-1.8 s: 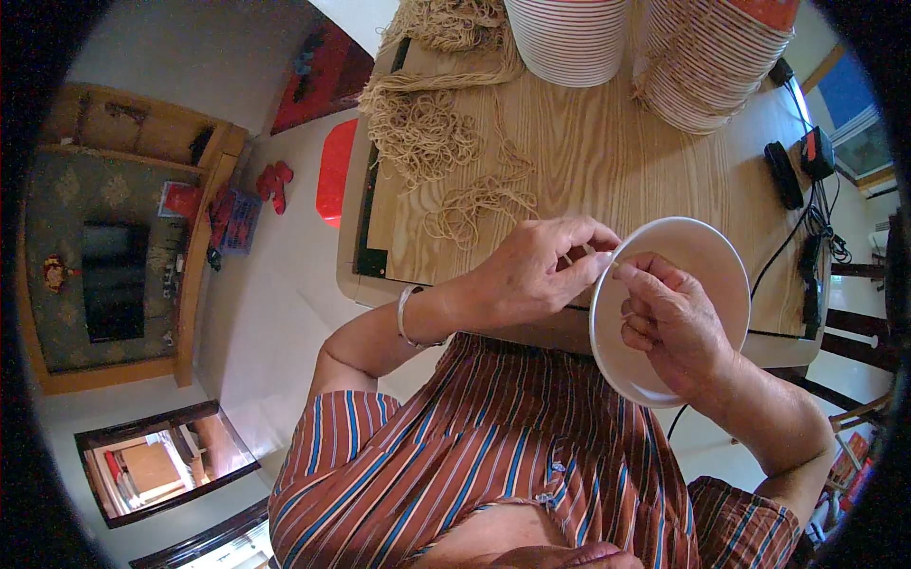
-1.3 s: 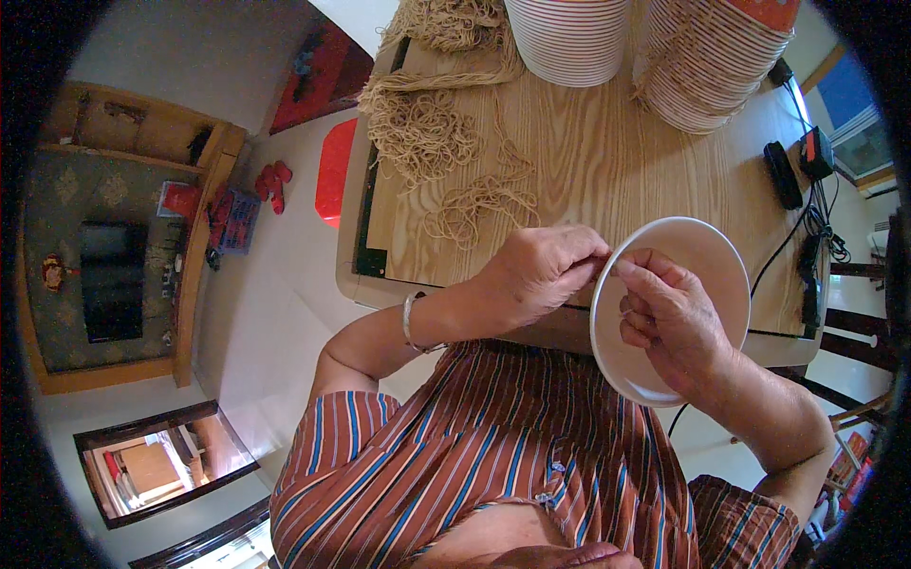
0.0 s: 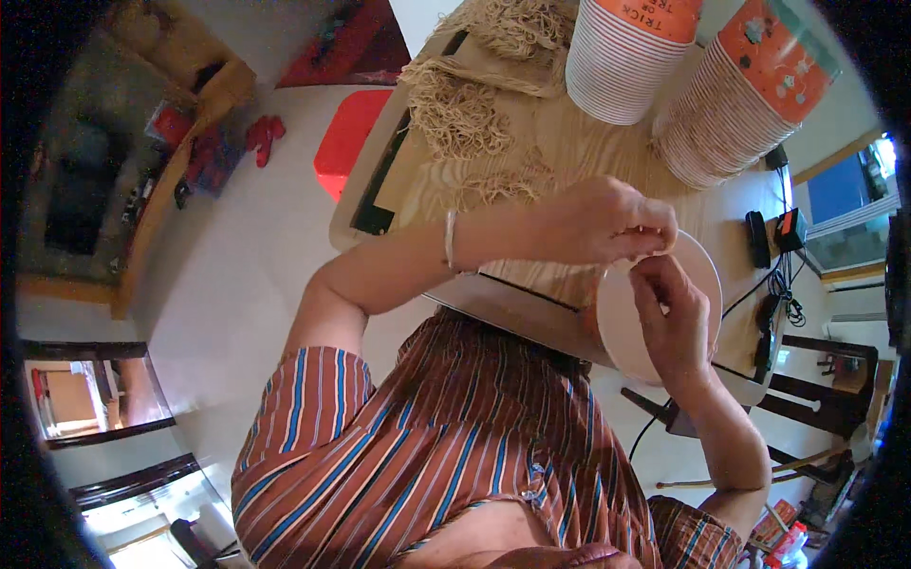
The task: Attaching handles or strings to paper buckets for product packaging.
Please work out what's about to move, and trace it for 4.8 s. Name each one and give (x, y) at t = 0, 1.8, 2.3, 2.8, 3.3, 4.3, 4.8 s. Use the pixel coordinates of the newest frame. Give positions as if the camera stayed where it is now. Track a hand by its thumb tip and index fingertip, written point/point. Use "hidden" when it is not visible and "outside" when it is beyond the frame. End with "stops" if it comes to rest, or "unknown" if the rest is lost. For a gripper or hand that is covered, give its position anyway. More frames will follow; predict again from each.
piece of tan twine: (652, 256) hidden hidden (633, 280) (640, 280) hidden hidden
left hand: (655, 251)/(659, 242) (610, 310)/(627, 298) (619, 316)/(619, 305) (621, 290)/(622, 280) (638, 276)/(636, 268) (639, 294)/(641, 279) (636, 287)/(639, 275)
right hand: (632, 284)/(633, 277) (649, 266)/(640, 283) (652, 273)/(643, 288) (649, 280)/(647, 291) (650, 288)/(653, 286) (646, 275)/(655, 279) (651, 290)/(652, 282)

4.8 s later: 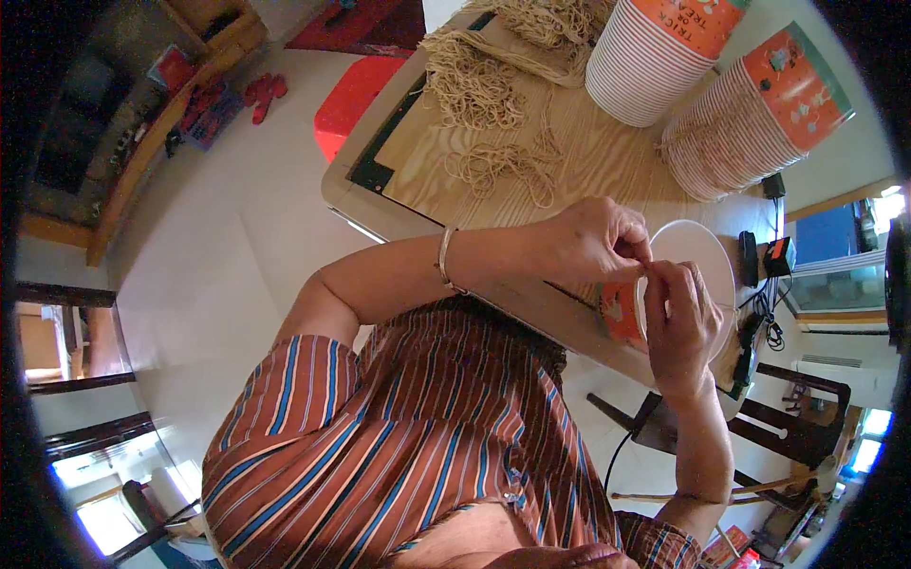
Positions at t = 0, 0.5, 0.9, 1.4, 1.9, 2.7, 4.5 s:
right hand: (654, 281)/(657, 273) (657, 274)/(663, 275) (661, 262)/(660, 272) (665, 269)/(657, 274) (649, 270)/(648, 271) (661, 276)/(663, 275) (664, 272)/(662, 275)

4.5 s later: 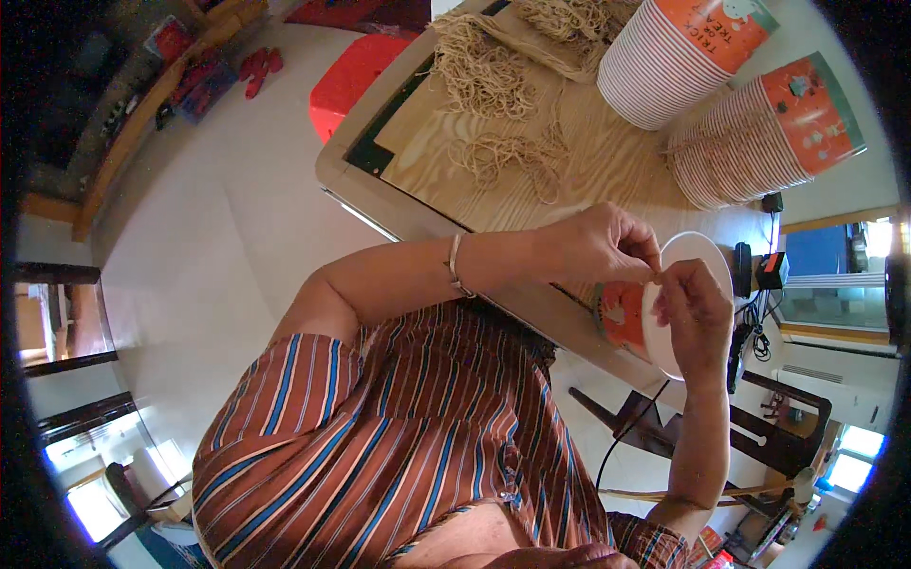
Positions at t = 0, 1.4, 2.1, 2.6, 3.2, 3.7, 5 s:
piece of tan twine: (656, 279) (646, 289) (663, 281) (657, 282) (661, 282) (664, 296) (673, 288)
left hand: (647, 279)/(652, 277) (650, 268)/(651, 282) (656, 291)/(651, 285) (649, 281)/(648, 286) (656, 283)/(651, 284) (650, 299)/(650, 288) (651, 294)/(647, 293)
right hand: (665, 279)/(663, 282) (656, 289)/(663, 279) (669, 282)/(662, 287) (672, 279)/(662, 286) (666, 289)/(664, 284) (674, 283)/(673, 294) (698, 268)/(697, 277)

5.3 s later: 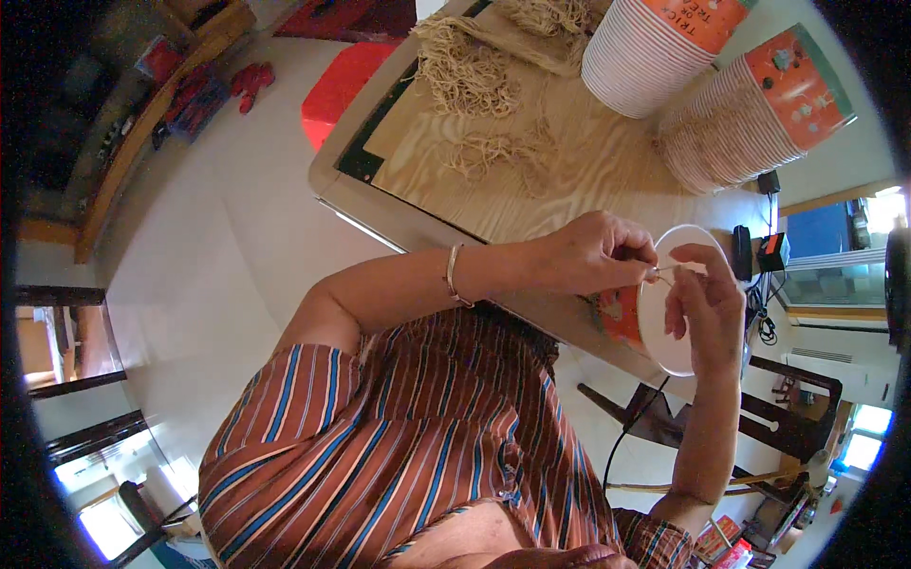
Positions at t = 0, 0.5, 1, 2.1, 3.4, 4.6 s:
left hand: (644, 279)/(642, 276) (648, 280)/(643, 277) (644, 277)/(645, 275) (646, 277)/(644, 274) (637, 250)/(642, 246) (635, 290)/(642, 279)
right hand: (677, 270)/(676, 265) (679, 268)/(676, 273) (674, 259)/(663, 273) (660, 286)/(667, 296) (667, 268)/(667, 283) (693, 280)/(706, 252)

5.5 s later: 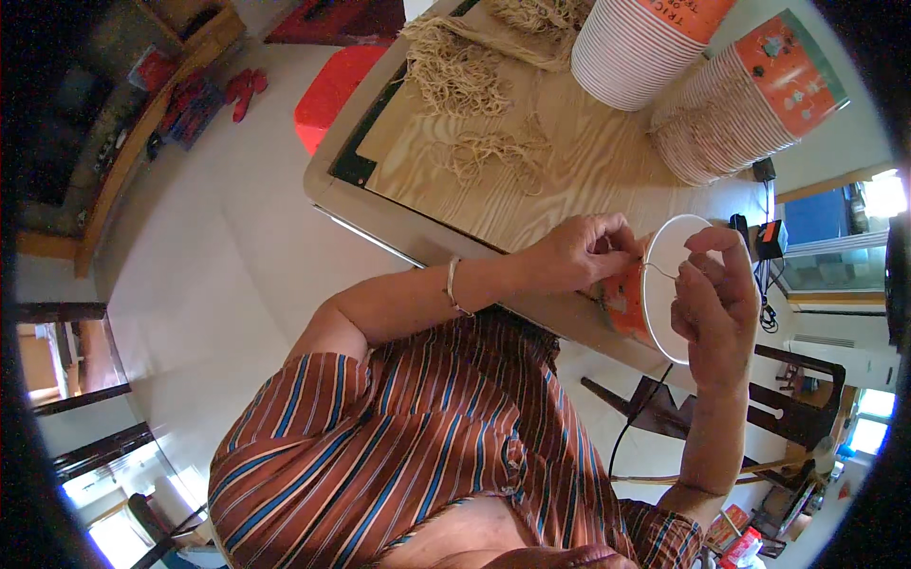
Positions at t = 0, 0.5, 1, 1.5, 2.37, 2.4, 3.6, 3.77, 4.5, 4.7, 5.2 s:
orange Halloween paper bucket: (669, 290) (671, 291) (674, 294) (681, 297) (673, 293) (672, 292) (674, 321) (725, 294) hidden hidden hidden
left hand: (624, 265)/(631, 256) (620, 265)/(646, 247) (620, 281)/(632, 262) (646, 276)/(660, 259) (638, 243)/(636, 236) (639, 243)/(636, 235) (654, 283)/(636, 273) (704, 243)/(692, 231) unknown
right hand: (686, 268)/(692, 247) (685, 271)/(692, 247) (707, 263)/(717, 247) (695, 258)/(700, 241) (716, 244)/(706, 247) (711, 245)/(701, 247) (714, 346)/(715, 355) (758, 324)/(755, 331) unknown

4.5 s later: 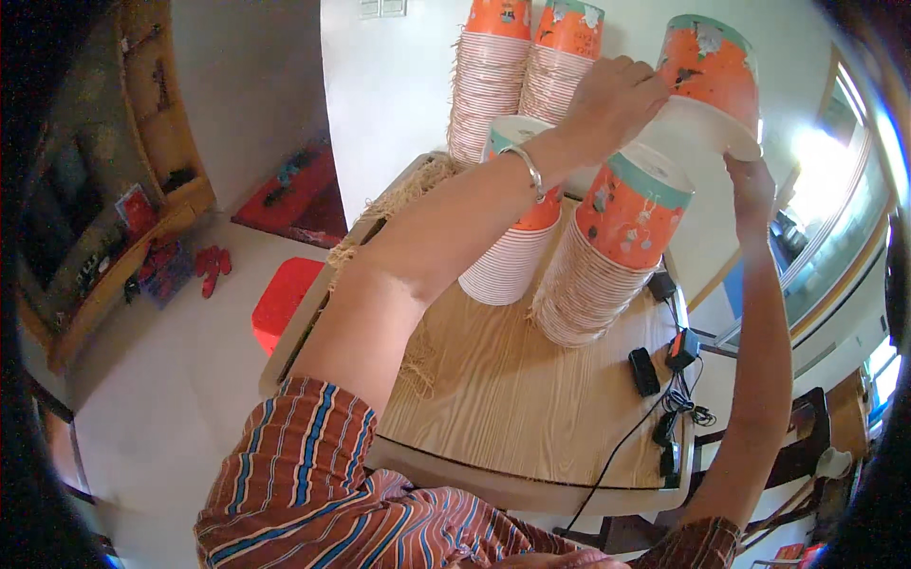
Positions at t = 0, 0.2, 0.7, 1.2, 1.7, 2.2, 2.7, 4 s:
orange Halloween paper bucket: (709, 83) (683, 104) (668, 135) (669, 145) (664, 171) (646, 195) (641, 201) (637, 203)
left hand: (660, 106)/(662, 96) (632, 133)/(634, 123) (621, 164)/(626, 156) (612, 168)/(617, 158) (605, 208)/(612, 202) (589, 245)/(600, 236) (588, 252)/(594, 247) (568, 248)/(580, 234)
right hand: (729, 152)/(733, 150) (702, 166)/(708, 161) (682, 206)/(682, 194) (676, 211)/(674, 202) (687, 214)/(677, 207) (672, 228)/(664, 217) (669, 231)/(661, 224) (670, 235)/(661, 228)

